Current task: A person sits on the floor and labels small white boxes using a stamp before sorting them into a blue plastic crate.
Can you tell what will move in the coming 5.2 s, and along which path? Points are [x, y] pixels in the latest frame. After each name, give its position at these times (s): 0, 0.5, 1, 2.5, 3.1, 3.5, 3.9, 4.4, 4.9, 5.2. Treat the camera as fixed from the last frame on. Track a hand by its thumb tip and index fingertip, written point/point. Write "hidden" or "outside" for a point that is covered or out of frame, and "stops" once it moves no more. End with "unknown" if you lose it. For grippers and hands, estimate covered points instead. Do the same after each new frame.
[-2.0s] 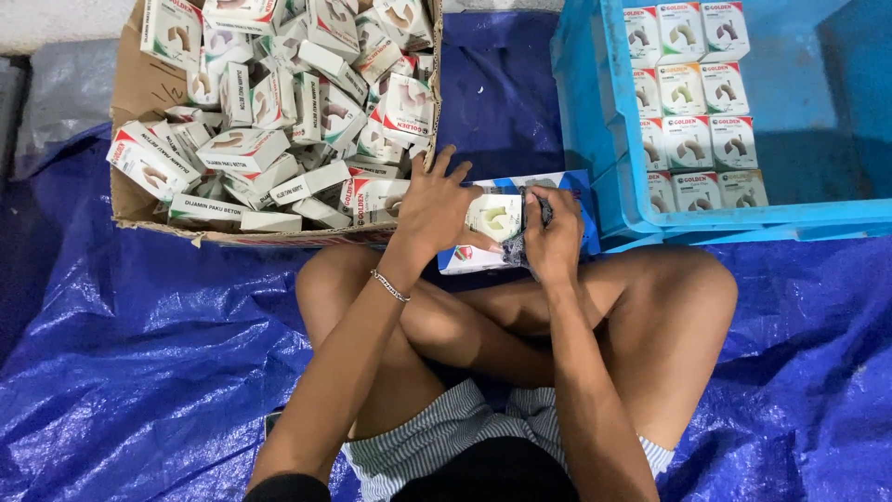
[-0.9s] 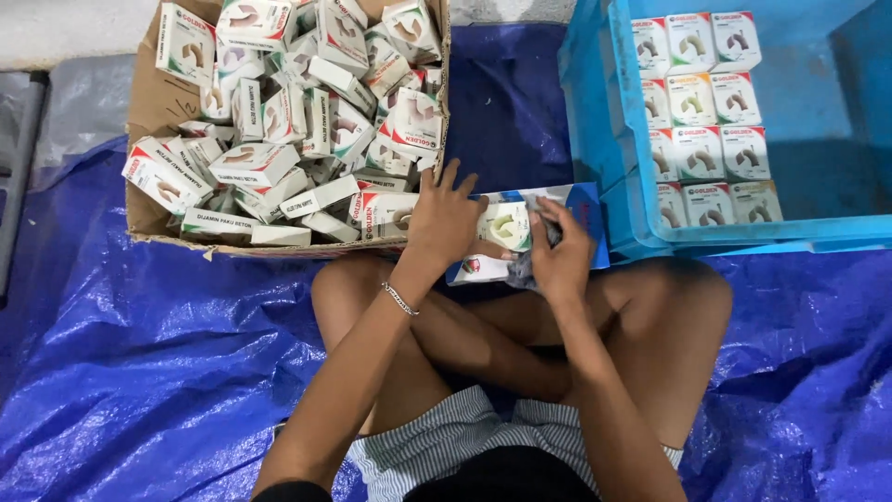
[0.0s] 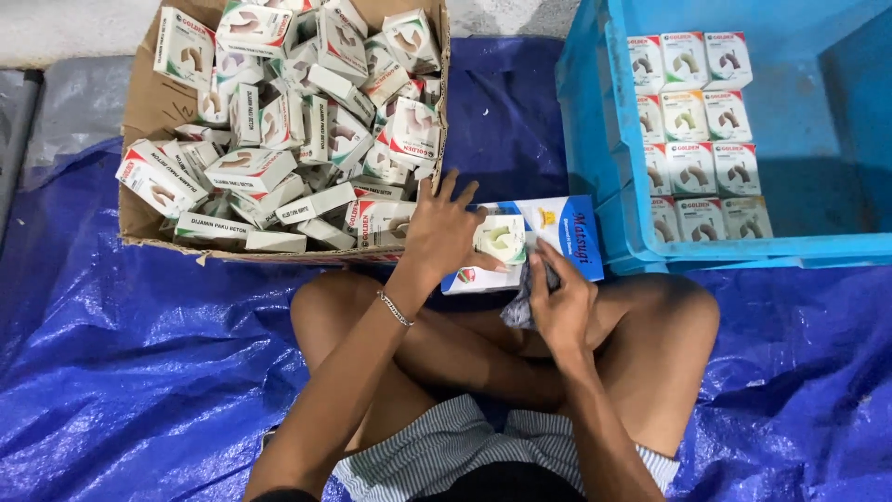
blue-grey patterned cloth: [525, 296] [523, 295] [533, 268] [537, 235] [520, 273] [516, 268] [520, 262] [515, 282] [527, 251] [525, 286]
left hand: [503, 269]/[484, 216] [504, 268]/[484, 216] [506, 267]/[482, 215] [488, 282]/[494, 208] [497, 275]/[494, 204] stops
right hand: [534, 258]/[537, 239] [531, 256]/[536, 239] [541, 221]/[538, 207] [532, 213]/[538, 189] [525, 238]/[527, 218] [518, 219]/[526, 197] [531, 224]/[546, 186] [532, 262]/[528, 234] [530, 216]/[532, 205] [527, 260]/[526, 248]

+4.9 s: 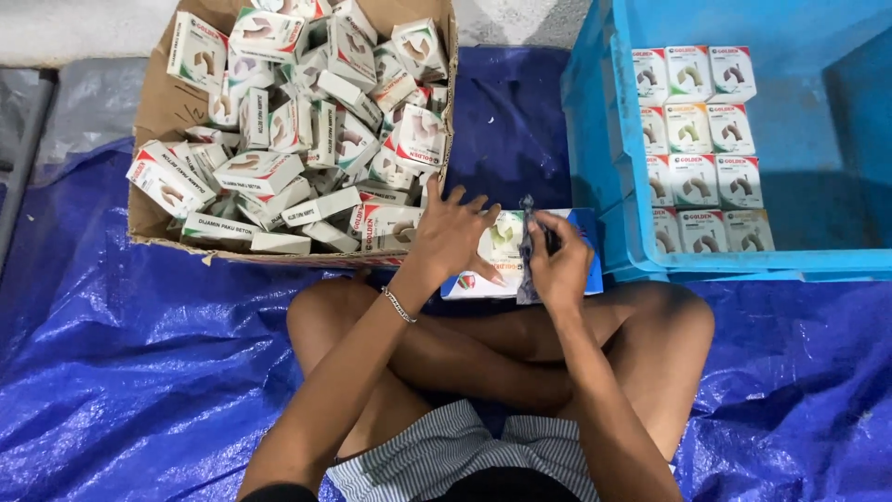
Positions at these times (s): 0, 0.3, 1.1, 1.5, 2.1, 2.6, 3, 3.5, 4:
blue-grey patterned cloth: [530, 259] [527, 294] [530, 282] [528, 285] [525, 267] [533, 269] [525, 300] [530, 264] [547, 286]
right hand: [533, 224]/[535, 214] [529, 268]/[529, 257] [526, 250]/[529, 243] [528, 245]/[530, 238] [528, 228]/[529, 220] [526, 232]/[529, 227] [530, 277]/[531, 268] [528, 226]/[529, 218] [550, 251]/[553, 242]

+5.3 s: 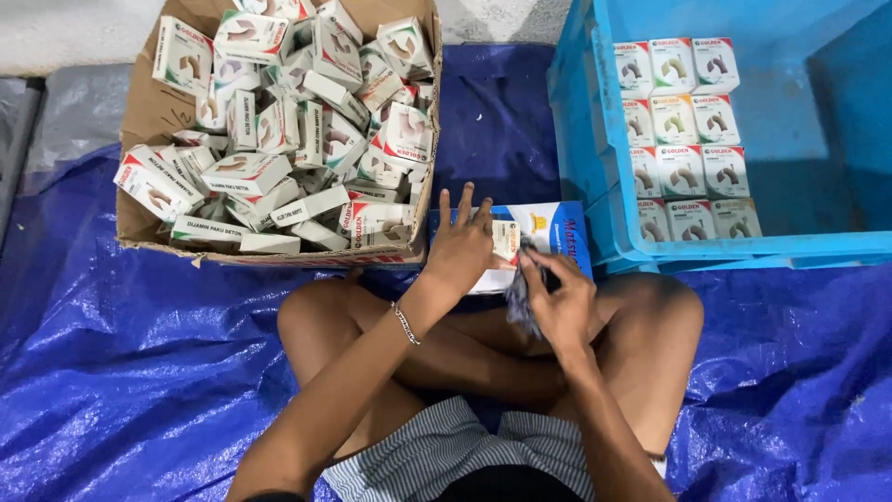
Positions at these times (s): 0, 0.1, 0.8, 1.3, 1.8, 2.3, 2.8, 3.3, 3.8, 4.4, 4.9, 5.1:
blue-grey patterned cloth: [521, 296] [525, 303] [527, 294] [544, 277] [545, 258] [515, 258] [539, 241] [538, 242] [516, 273] [510, 270] [509, 260] [523, 256]
left hand: [507, 264]/[484, 222] [508, 266]/[485, 222] [497, 276]/[488, 221] [514, 225]/[506, 236] [489, 283]/[498, 214] stops
right hand: [523, 258]/[523, 251] [525, 265]/[524, 255] [526, 261]/[529, 250] [562, 243]/[566, 231] [552, 228]/[553, 217] [499, 253]/[496, 241] [520, 228]/[518, 217] [520, 246]/[521, 232] [500, 273]/[493, 262] [495, 268]/[491, 253] [491, 256]/[495, 242] [508, 252]/[512, 241]

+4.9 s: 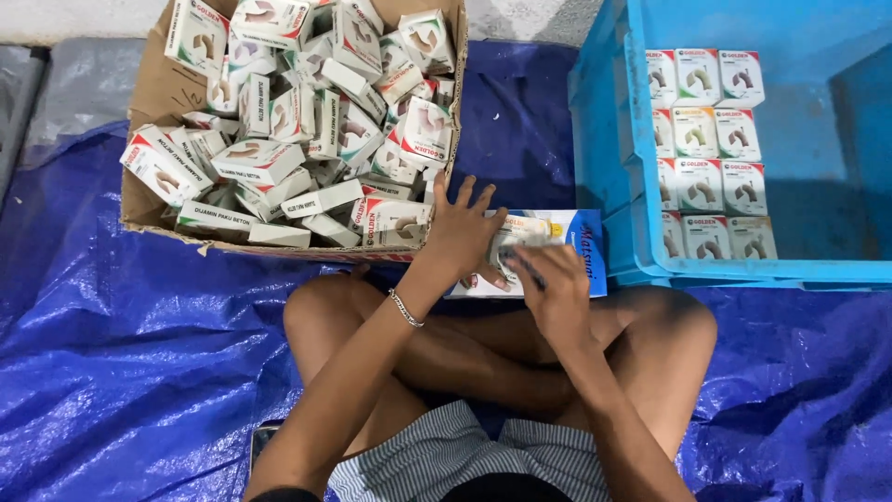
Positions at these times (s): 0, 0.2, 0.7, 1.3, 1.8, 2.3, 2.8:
blue-grey patterned cloth: [524, 266] [539, 263] [533, 274] [539, 263] [523, 272] [516, 271] [554, 225]
right hand: [506, 261]/[511, 247] [523, 258]/[528, 247] [513, 269]/[516, 261] [519, 259]/[518, 252] [500, 266]/[499, 259] [497, 266]/[492, 259] [540, 214]/[546, 203]

